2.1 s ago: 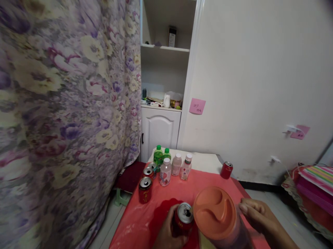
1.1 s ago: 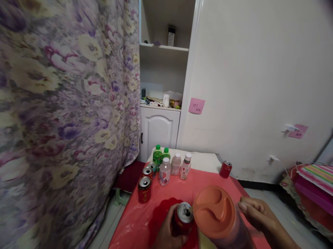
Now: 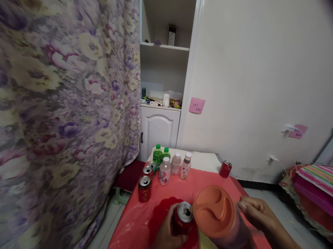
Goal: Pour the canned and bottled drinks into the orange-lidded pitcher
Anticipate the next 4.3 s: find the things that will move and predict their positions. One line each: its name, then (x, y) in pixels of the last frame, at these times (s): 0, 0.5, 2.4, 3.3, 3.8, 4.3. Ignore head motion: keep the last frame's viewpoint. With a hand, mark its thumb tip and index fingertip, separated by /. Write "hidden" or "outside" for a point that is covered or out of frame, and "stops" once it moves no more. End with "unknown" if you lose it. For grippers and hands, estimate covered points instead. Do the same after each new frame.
orange-lidded pitcher: (217, 219) (217, 220) (214, 221) (222, 214) (225, 211) (223, 210)
red drink can: (183, 218) (183, 218) (182, 218) (177, 216) (177, 214) (178, 214)
left hand: (188, 239)/(183, 206) (187, 239)/(183, 206) (188, 239)/(184, 206) (180, 228)/(174, 201) stops

